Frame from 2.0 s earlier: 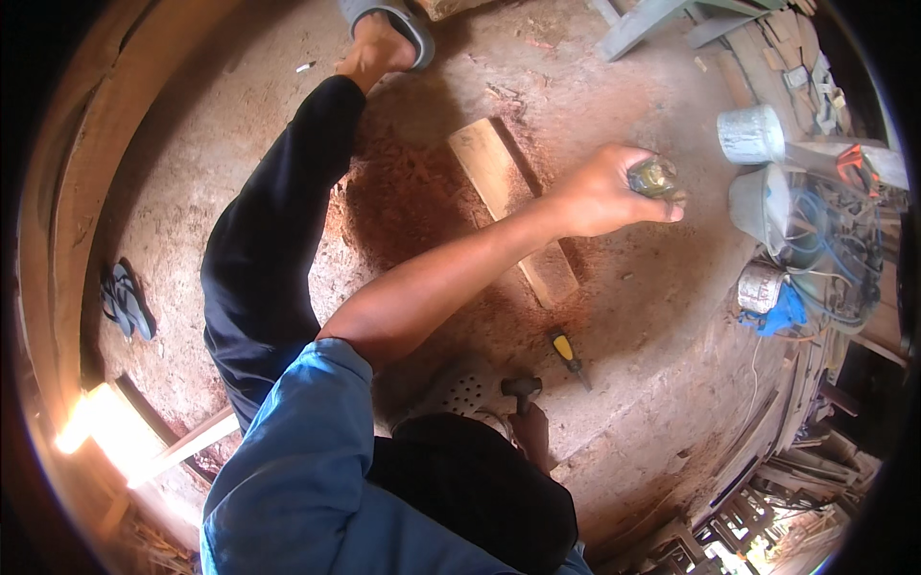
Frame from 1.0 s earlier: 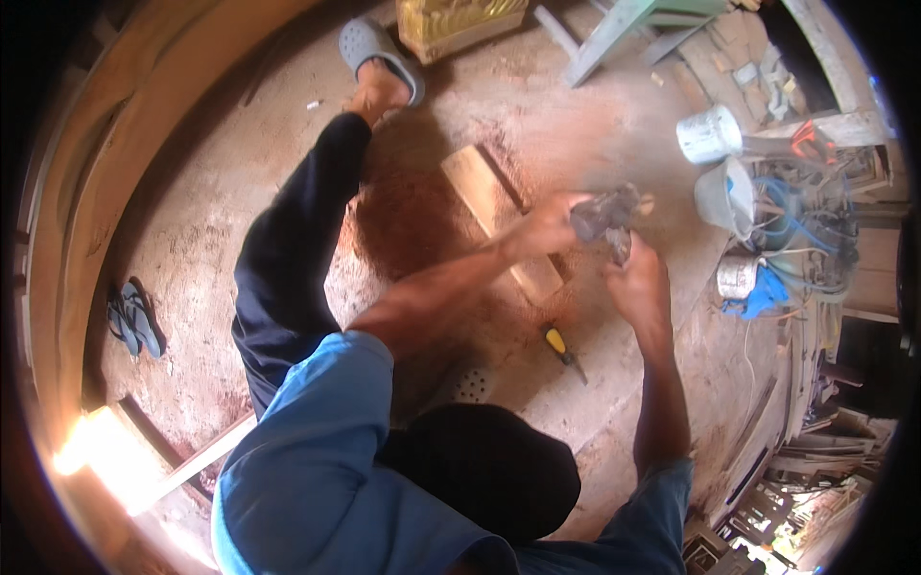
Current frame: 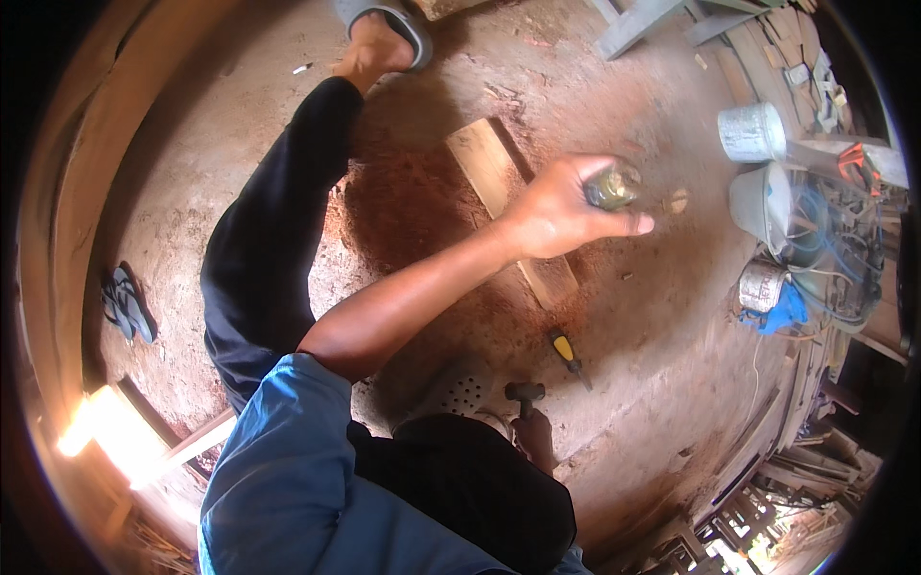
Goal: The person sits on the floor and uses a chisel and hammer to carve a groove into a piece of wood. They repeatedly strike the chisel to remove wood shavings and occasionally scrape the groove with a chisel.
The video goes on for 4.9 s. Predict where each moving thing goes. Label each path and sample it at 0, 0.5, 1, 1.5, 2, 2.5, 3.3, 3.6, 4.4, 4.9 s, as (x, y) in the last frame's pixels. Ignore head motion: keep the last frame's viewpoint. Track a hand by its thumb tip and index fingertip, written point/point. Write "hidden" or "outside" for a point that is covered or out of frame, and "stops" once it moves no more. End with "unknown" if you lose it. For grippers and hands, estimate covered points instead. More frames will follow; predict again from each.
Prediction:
wide chisel with dark olive handle: (609, 188) (615, 179) (620, 195) (571, 153) (449, 73) (588, 355) (592, 344) stops
hammer with wooden handle: (525, 404) (811, 370) (698, 266) (642, 267) (538, 383) (523, 399) stops
narrow chisel with yellow and black handle: (567, 355) (567, 355) (567, 355) (567, 355) (567, 355) (563, 354) (558, 353) (568, 353) (577, 313) (507, 313)
long wooden beam with carved groove: (194, 438) (194, 438) (194, 438) (194, 438) (194, 438) (194, 438) (404, 260) (398, 264) (387, 314) (390, 317)
left hand: (648, 227)/(629, 198) (661, 224)/(634, 209) (654, 242)/(647, 207) (626, 255)/(634, 225) outside/(467, 47) (620, 387)/(605, 367) (426, 308)/(404, 274) (409, 312)/(391, 281) (384, 335)/(373, 308) (384, 335)/(372, 308)
right hand: (514, 419)/(521, 418) (769, 337)/(793, 318) (679, 271)/(689, 236) (628, 297)/(636, 269) (525, 397)/(540, 393) (553, 369)/(568, 341) (543, 347)/(558, 333) (553, 349)/(569, 333) (621, 304)/(620, 298) (520, 308)/(525, 300)

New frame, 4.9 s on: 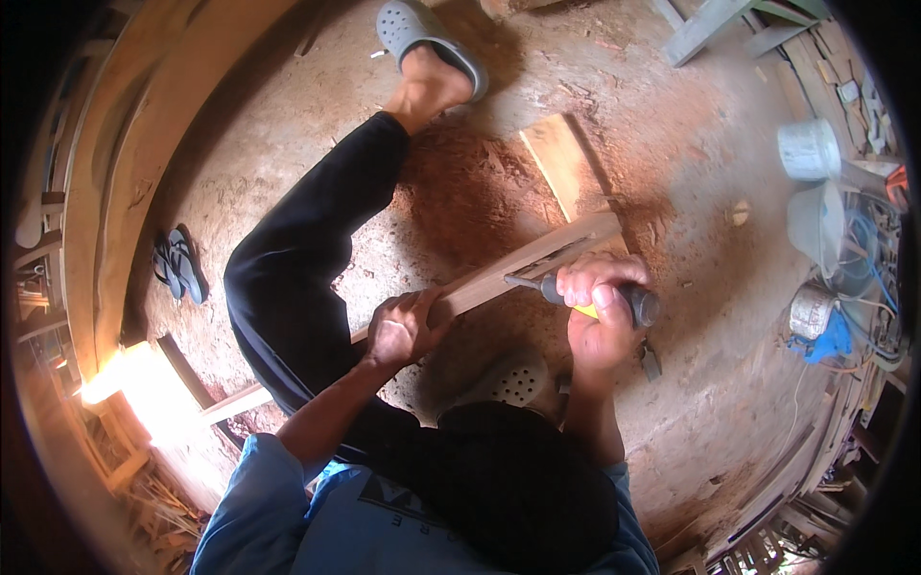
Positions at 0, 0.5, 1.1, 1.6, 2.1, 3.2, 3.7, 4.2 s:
narrow chisel with yellow and black handle: (578, 295) (452, 339) (676, 306) (667, 336) (668, 368) (619, 233) (626, 261) (667, 260)
long wooden beam with carved groove: (452, 300) (486, 278) (452, 299) (485, 284) (460, 309) (448, 302) stops
left hand: (445, 316)/(437, 288) (438, 329)/(439, 302) (455, 316)/(437, 284) (501, 297)/(499, 250) (534, 232)/(534, 227) (439, 320)/(428, 292) stops
right hand: (595, 286)/(598, 281) (421, 354)/(432, 336) (716, 273)/(705, 268) (724, 333)/(707, 320) (717, 348)/(709, 338) (624, 205)/(626, 211) (660, 224)/(657, 238) (714, 267)/(717, 266)

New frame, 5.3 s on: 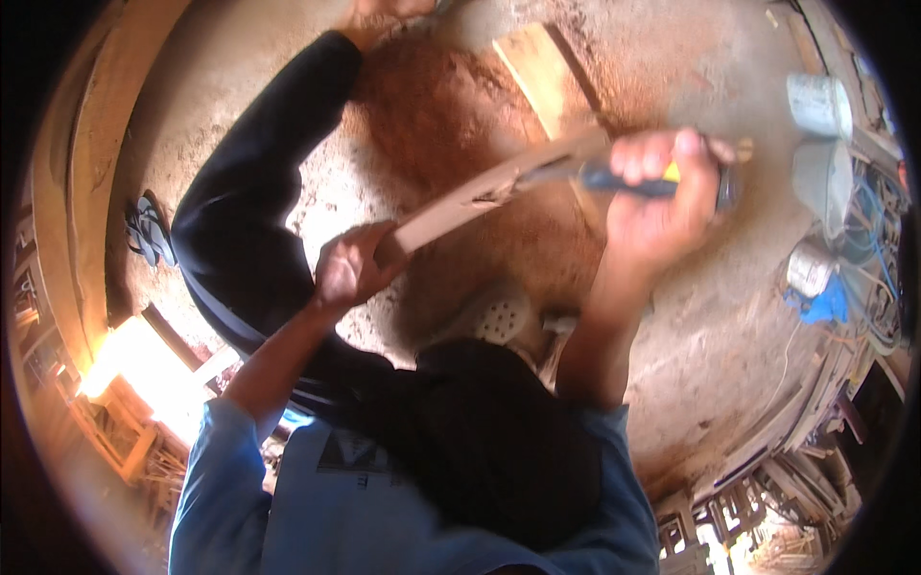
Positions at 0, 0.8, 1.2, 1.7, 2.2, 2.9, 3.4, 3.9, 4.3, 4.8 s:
narrow chisel with yellow and black handle: (626, 180) (608, 174) (609, 177) (561, 176) (649, 184) (569, 172) (557, 182) (690, 181) (724, 220) (671, 242)
right hand: (673, 145)/(678, 158) (650, 139)/(655, 155) (673, 137)/(678, 150) (591, 121)/(592, 131) (706, 153)/(703, 162) (574, 135)/(587, 143) (550, 159)/(557, 170) (725, 183)/(701, 191) (710, 187)/(713, 209) (606, 304)/(618, 314)

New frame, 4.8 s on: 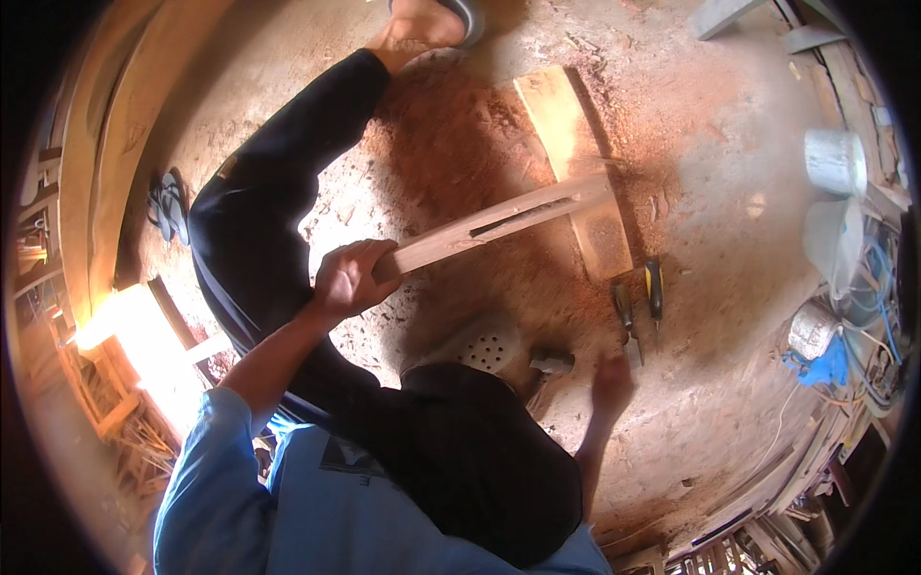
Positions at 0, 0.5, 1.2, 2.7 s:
hammer with wooden handle: (545, 375) (560, 372) (551, 309) (553, 319)
long wooden beam with carved groove: (412, 256) (419, 252) (425, 269) (418, 252)
right hand: (597, 351)/(609, 361) (543, 391)/(543, 394) (573, 297)/(553, 297) (577, 290)/(550, 280)

